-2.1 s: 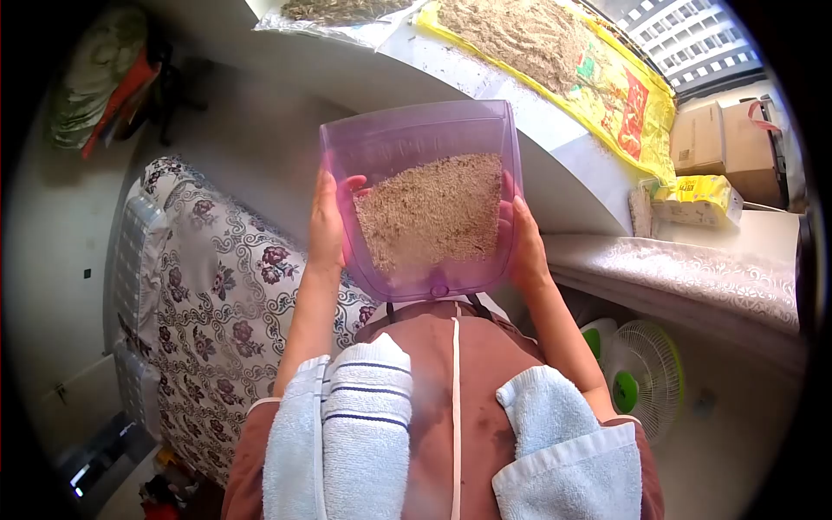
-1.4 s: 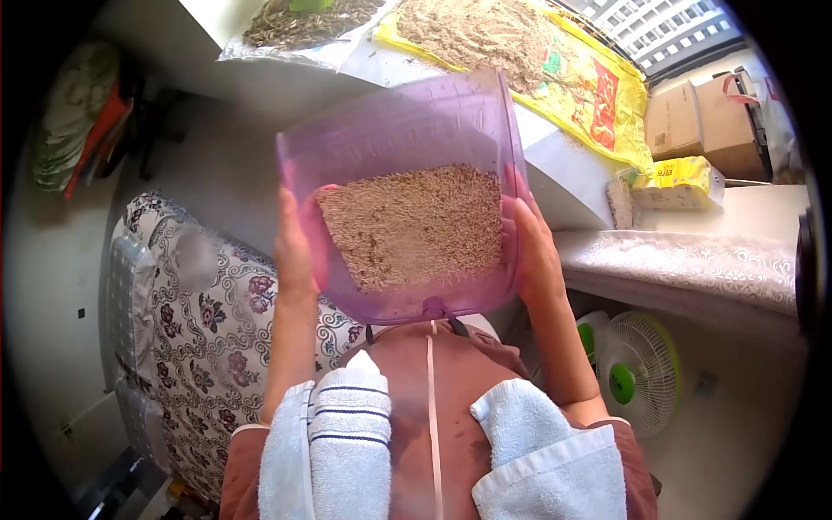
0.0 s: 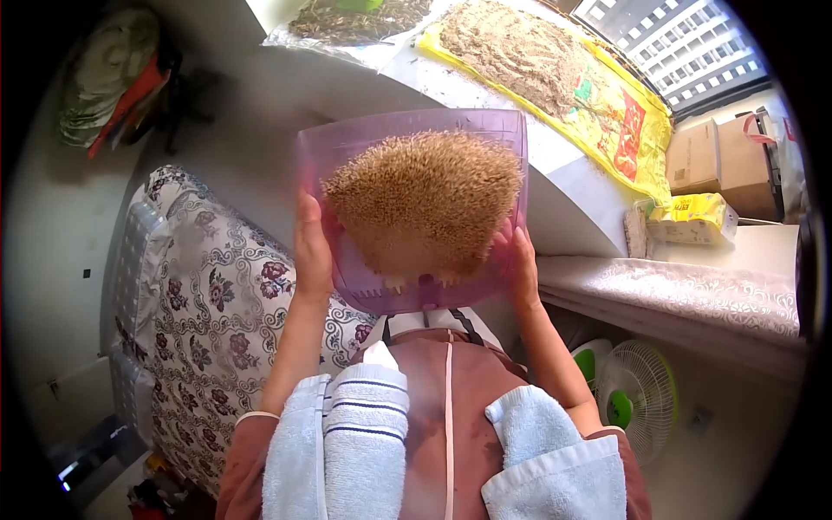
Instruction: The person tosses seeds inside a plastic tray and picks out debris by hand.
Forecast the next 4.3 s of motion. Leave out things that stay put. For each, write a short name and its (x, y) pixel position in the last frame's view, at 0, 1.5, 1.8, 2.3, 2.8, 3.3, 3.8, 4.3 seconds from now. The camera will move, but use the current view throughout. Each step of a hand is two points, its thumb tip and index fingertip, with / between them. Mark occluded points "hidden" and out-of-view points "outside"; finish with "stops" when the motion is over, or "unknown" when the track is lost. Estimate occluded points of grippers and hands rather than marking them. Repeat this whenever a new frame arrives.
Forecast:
purple plastic tray of seeds: (413, 211) (430, 217) (443, 190) (440, 212) (451, 231) (448, 237) (438, 233) (438, 218)
left hand: (302, 199)/(310, 165) (326, 185)/(336, 162) (312, 157)/(331, 134) (328, 167)/(343, 144) (346, 181)/(366, 160) (346, 187)/(368, 167) (339, 196)/(359, 171) (342, 181)/(361, 158)
right hand: (516, 222)/(504, 191) (530, 232)/(517, 207) (563, 210)/(551, 181) (550, 222)/(538, 196) (552, 249)/(537, 223) (547, 255)/(535, 228) (539, 250)/(527, 221) (533, 239)/(520, 213)

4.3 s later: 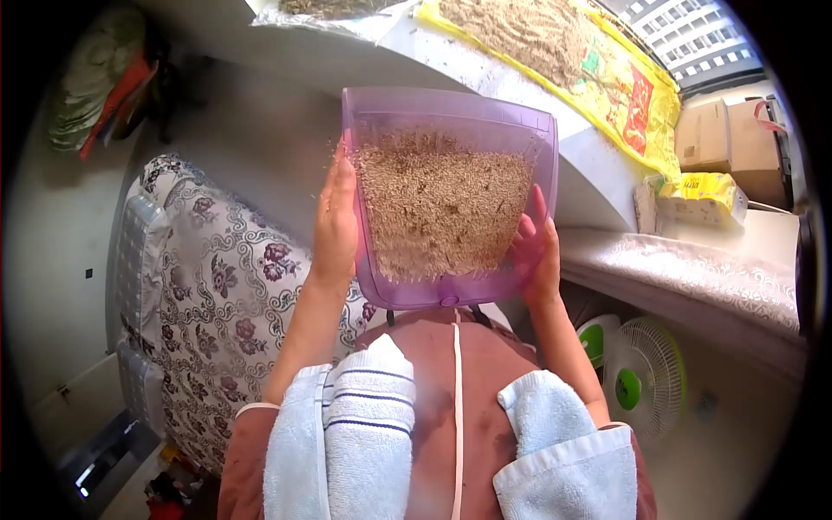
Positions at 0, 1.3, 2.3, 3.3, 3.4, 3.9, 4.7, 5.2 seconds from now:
purple plastic tray of seeds: (449, 198) (449, 187) (509, 204) (430, 194) (445, 198) (455, 207) (457, 195) (460, 183)
left hand: (342, 162)/(362, 136) (323, 154)/(348, 125) (489, 208)/(463, 159) (331, 174)/(347, 152) (340, 182)/(350, 154) (353, 186)/(369, 162) (352, 187)/(359, 154) (345, 160)/(355, 124)
right hand: (549, 219)/(534, 190) (551, 215)/(550, 183) (553, 243)/(566, 202) (526, 207)/(514, 181) (534, 214)/(522, 188) (555, 221)/(539, 195) (558, 217)/(545, 190) (561, 215)/(545, 181)

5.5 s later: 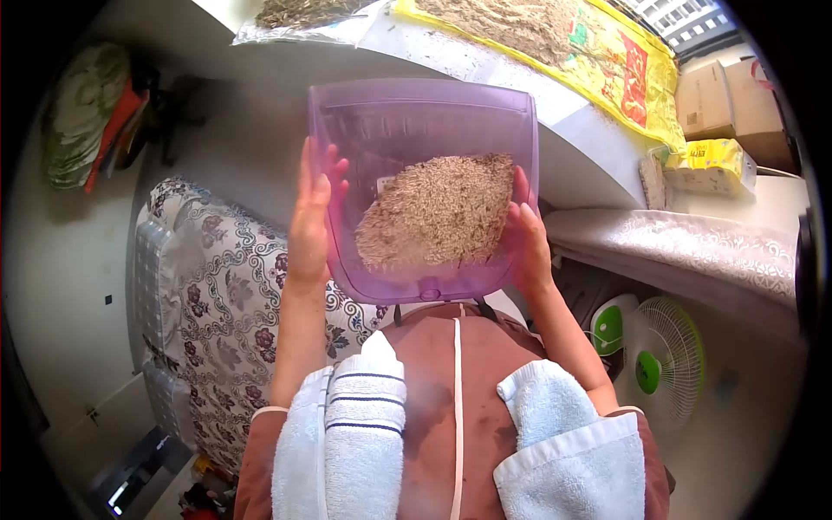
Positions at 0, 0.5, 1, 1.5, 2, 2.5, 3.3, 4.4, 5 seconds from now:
purple plastic tray of seeds: (424, 190) (424, 185) (425, 186) (428, 182) (439, 183) (445, 171) (451, 218) (443, 201) (444, 199)
left hand: (316, 171)/(315, 139) (284, 183)/(308, 155) (296, 170)/(309, 140) (291, 157)/(312, 126) (309, 146)/(339, 126) (304, 137)/(324, 107) (347, 171)/(369, 154) (405, 215)/(410, 185) (476, 233)/(494, 220)
right hand: (525, 205)/(519, 170) (535, 195)/(530, 152) (558, 195)/(535, 165) (551, 200)/(544, 168) (554, 205)/(541, 172) (582, 213)/(570, 170) (546, 226)/(538, 198) (515, 233)/(524, 184) (513, 230)/(520, 183)

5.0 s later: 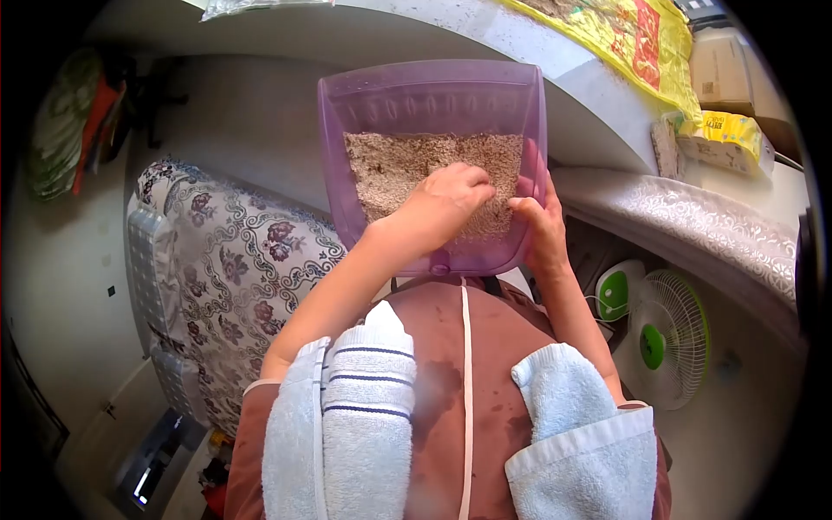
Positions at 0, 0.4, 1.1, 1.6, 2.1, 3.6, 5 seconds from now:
purple plastic tray of seeds: (434, 166) (442, 156) (429, 127) (429, 145) (424, 171) (447, 189) (443, 173)
left hand: (472, 205)/(492, 190) (344, 133)/(325, 106) (274, 81)/(311, 63) (282, 82)/(318, 69) (304, 112)/(333, 103) (321, 129)/(353, 114) (287, 108)/(323, 90)
right hand: (515, 203)/(523, 147) (519, 192)/(529, 135) (565, 160)/(548, 118) (552, 181)/(541, 138) (534, 182)/(525, 149) (553, 207)/(539, 170) (568, 192)/(548, 151)

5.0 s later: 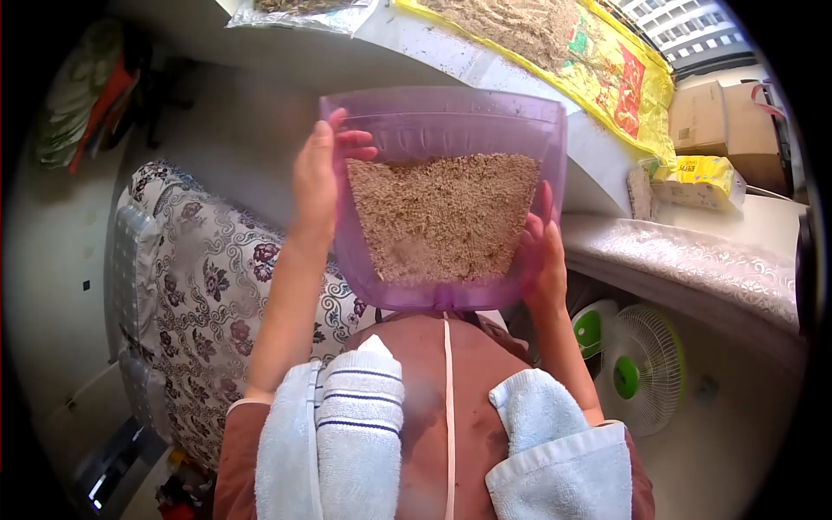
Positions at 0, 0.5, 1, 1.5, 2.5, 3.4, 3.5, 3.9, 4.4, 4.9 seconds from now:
purple plastic tray of seeds: (445, 199) (440, 196) (443, 207) (447, 202) (405, 196) (408, 207) (424, 201) (412, 197) (418, 179) (491, 99)
left hand: (318, 122)/(347, 113) (325, 122)/(349, 115) (338, 131)/(361, 127) (360, 153)/(368, 133) (314, 181)/(332, 165) (324, 186)/(339, 177) (350, 183)/(358, 170) (326, 179)/(339, 166) (341, 156)/(351, 148) (438, 56)/(441, 56)
right hand: (550, 221)/(532, 188) (540, 215)/(530, 183) (534, 228)/(525, 197) (526, 216)/(518, 183) (472, 212)/(474, 182) (470, 221)/(468, 198) (489, 208)/(478, 189) (470, 214)/(468, 188) (484, 192)/(476, 174) (549, 117)/(534, 110)

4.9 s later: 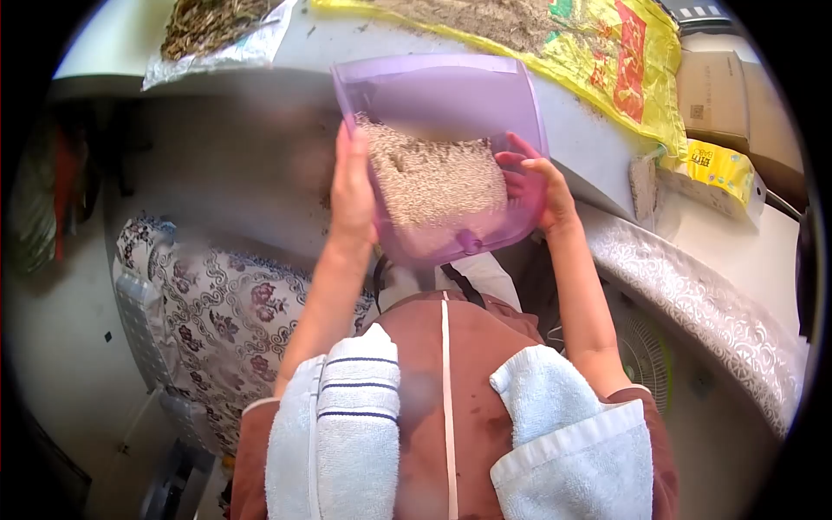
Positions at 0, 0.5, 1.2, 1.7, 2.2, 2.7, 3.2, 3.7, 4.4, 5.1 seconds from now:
purple plastic tray of seeds: (442, 159) (489, 29) outside outside outside outside (423, 17) (426, 13) (406, 3) (422, 10)
left hand: (353, 132)/(363, 112) outside outside outside outside outside outside outside outside outside
right hand: (525, 163)/(507, 137) (562, 48)/(540, 38) outside outside (458, 12)/(463, 12) (487, 21)/(481, 19) (499, 33)/(491, 37) (501, 18)/(496, 25) (492, 12)/(487, 18) (509, 20)/(485, 29)

